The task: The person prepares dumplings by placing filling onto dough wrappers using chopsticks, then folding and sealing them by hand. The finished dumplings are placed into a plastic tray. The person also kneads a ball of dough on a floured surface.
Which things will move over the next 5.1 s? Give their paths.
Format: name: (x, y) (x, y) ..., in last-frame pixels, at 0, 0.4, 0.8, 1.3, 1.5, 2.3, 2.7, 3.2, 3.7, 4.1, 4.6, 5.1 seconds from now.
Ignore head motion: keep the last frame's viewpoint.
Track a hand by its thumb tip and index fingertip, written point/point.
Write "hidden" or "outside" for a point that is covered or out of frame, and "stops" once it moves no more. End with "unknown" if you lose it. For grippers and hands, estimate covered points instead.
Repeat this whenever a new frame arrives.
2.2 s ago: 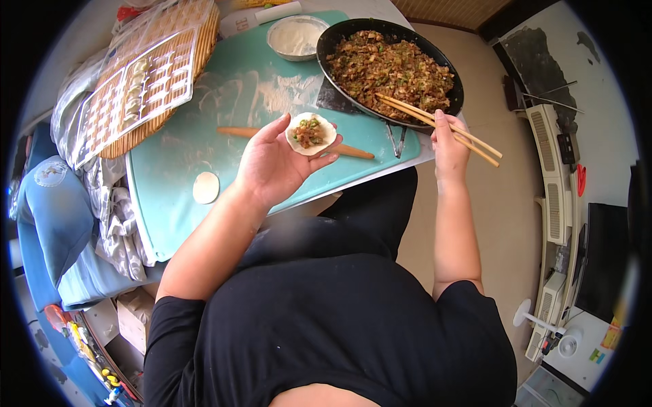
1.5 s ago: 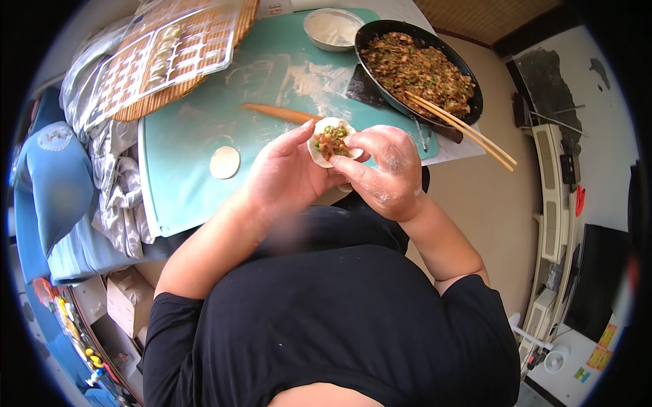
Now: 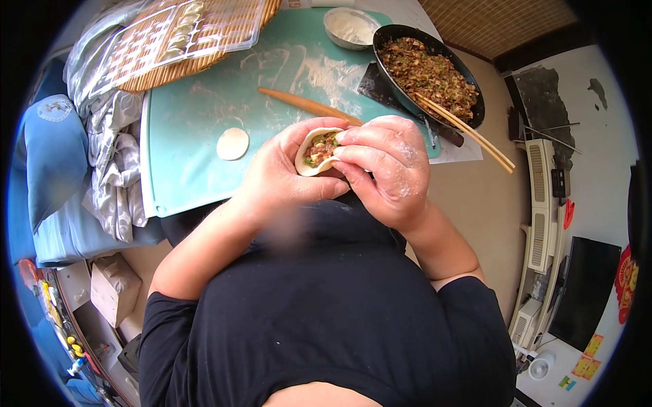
filled dumpling: (320, 151) (316, 153) (318, 156) (320, 162) (319, 164) (315, 168) (309, 161) (313, 144) (310, 146) (311, 147) (304, 144) (306, 145)
left hand: (345, 185)/(344, 126) (335, 178)/(337, 123) (335, 176)/(339, 130) (338, 180)/(343, 136) (335, 182)/(342, 131) (333, 184)/(333, 133) (326, 173)/(319, 139) (318, 165)/(314, 123) (317, 167)/(315, 124) (318, 167)/(314, 124) (315, 161)/(307, 122) (317, 162)/(308, 121)
right hand: (344, 161)/(347, 153) (338, 162)/(340, 155) (338, 165)/(341, 157) (339, 168)/(345, 159) (339, 164)/(345, 152) (338, 169)/(335, 157) (333, 158)/(331, 143) (351, 147)/(349, 151) (331, 157)/(338, 152) (343, 147)/(341, 135) (327, 156)/(334, 145) (332, 152)/(346, 139)

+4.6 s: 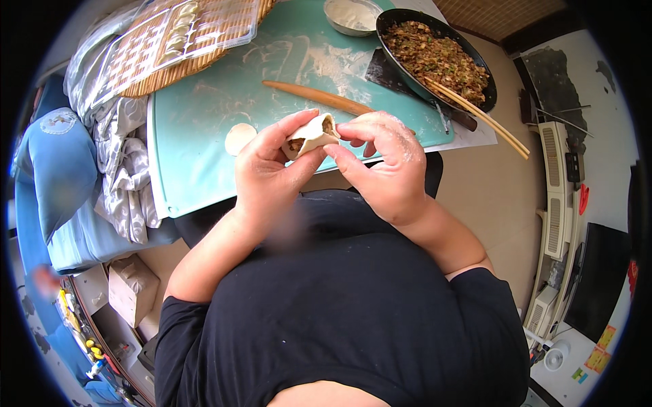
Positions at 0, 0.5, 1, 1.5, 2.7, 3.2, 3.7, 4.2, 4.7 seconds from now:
filled dumpling: (312, 135) (313, 136) (322, 146) (325, 144) (323, 151) (325, 158) (326, 147) (338, 132) (346, 144)
left hand: (324, 153)/(314, 112) (326, 154)/(314, 112) (333, 162)/(327, 122) (335, 161)/(327, 118) (336, 165)/(331, 130) (341, 170)/(339, 135) (335, 161)/(329, 126) (268, 120)/(282, 86) (338, 207)/(339, 126)
right hand: (336, 147)/(343, 135) (340, 143)/(354, 128) (370, 195)/(357, 152) (355, 140)/(357, 109) (336, 156)/(323, 128) (341, 153)/(337, 144) (358, 143)/(336, 97) (342, 144)/(331, 110) (338, 148)/(325, 122)

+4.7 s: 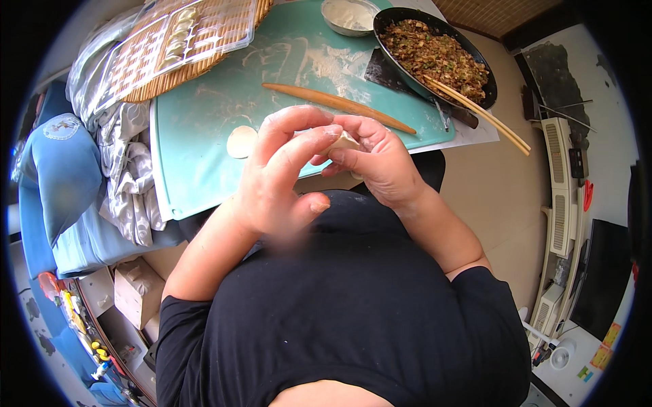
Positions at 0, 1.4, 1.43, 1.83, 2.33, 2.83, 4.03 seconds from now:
filled dumpling: (342, 143) (337, 126) (337, 126) (335, 130) (335, 138) (336, 134) (338, 143)
left hand: (334, 206)/(333, 126) (318, 140)/(313, 126) (318, 140)/(313, 127) (312, 137)/(311, 125) (312, 134)/(312, 121) (318, 144)/(315, 125) (323, 146)/(321, 135)
right hand: (334, 148)/(322, 123) (331, 140)/(339, 108) (331, 140)/(338, 108) (327, 143)/(336, 112) (331, 153)/(336, 118) (323, 145)/(333, 115) (322, 156)/(328, 120)

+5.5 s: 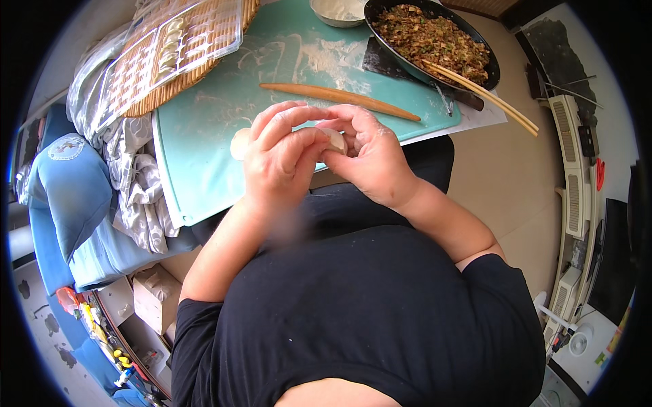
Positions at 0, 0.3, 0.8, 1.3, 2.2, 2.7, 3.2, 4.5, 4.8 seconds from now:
filled dumpling: (334, 141) (328, 135) (326, 136) (323, 134) (300, 135) (293, 140) (292, 148) (258, 99) (208, 4)
left hand: (322, 143)/(322, 133) (321, 147)/(310, 104) (310, 139)/(310, 113) (307, 140)/(304, 96) (311, 147)/(295, 104) (304, 154)/(295, 120) (293, 149)/(296, 125) (241, 132)/(243, 119) (217, 138)/(213, 130)
right hand: (318, 154)/(322, 116) (328, 148)/(330, 110) (318, 148)/(317, 115) (318, 145)/(316, 115) (322, 147)/(338, 151) (317, 152)/(336, 151) (309, 142)/(328, 144) (258, 106)/(251, 90) (212, 9)/(208, 2)

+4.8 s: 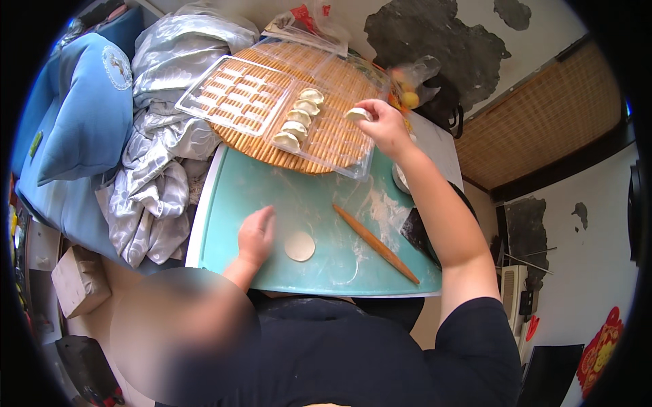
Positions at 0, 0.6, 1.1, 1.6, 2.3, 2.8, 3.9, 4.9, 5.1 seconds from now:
pair of wooden chopsticks: (468, 278) (468, 278) (468, 278) (468, 278) (468, 278) (470, 279) (482, 238) (471, 229) (474, 233)
filled dumpling: (358, 114) (334, 100) (332, 104) hidden hidden hidden hidden hidden hidden
round dough wrapper: (300, 245) (300, 245) (300, 245) (300, 245) (313, 230) (389, 240) (392, 249) (389, 251) (386, 249)
left hand: (271, 219)/(271, 209) (274, 223)/(275, 217) (277, 226)/(276, 217) (285, 230)/(283, 224) (303, 225)/(299, 223) (386, 234)/(385, 226) (388, 237)/(392, 238) (386, 239)/(389, 239) (383, 237)/(385, 238)
right hand: (358, 124)/(357, 111) (336, 105)/(333, 97) (338, 108)/(337, 98) (355, 219)/(356, 211) (411, 277)/(403, 277) (475, 283)/(475, 276) (478, 225)/(470, 224) (469, 218)/(461, 218) (471, 221)/(462, 222)

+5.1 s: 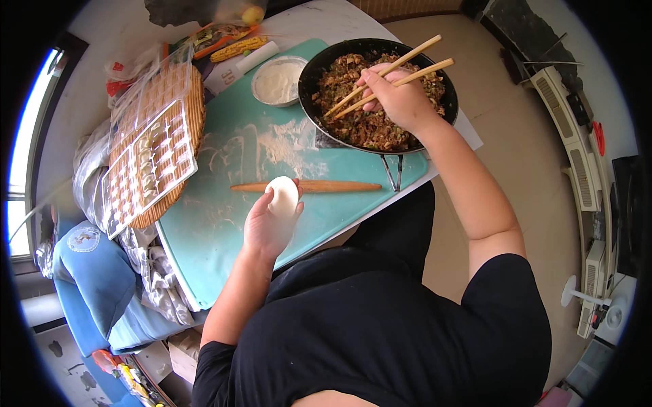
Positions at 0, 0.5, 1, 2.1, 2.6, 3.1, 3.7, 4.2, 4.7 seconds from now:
pair of wooden chopsticks: (387, 81) (389, 87) (403, 89) (455, 95) (450, 110) (453, 104) (468, 96) (468, 77) (451, 128)
round dough wrapper: (282, 196) (285, 193) (296, 156) (301, 158) (305, 167) (317, 141) (319, 145) (332, 131) (340, 143)
left hand: (271, 188)/(285, 179) (273, 184)/(288, 174) (284, 149)/(298, 138) (288, 150)/(303, 139) (293, 158)/(308, 147) (303, 131)/(320, 122) (306, 133)/(320, 125) (314, 115)/(334, 110) (328, 128)/(345, 121)
right hand: (365, 72)/(361, 81) (367, 78)/(364, 89) (388, 74)/(380, 87) (452, 75)/(440, 81) (447, 91)/(435, 98) (479, 93)/(465, 97) (485, 88)/(473, 90) (497, 73)/(484, 75) (460, 104)/(435, 107)

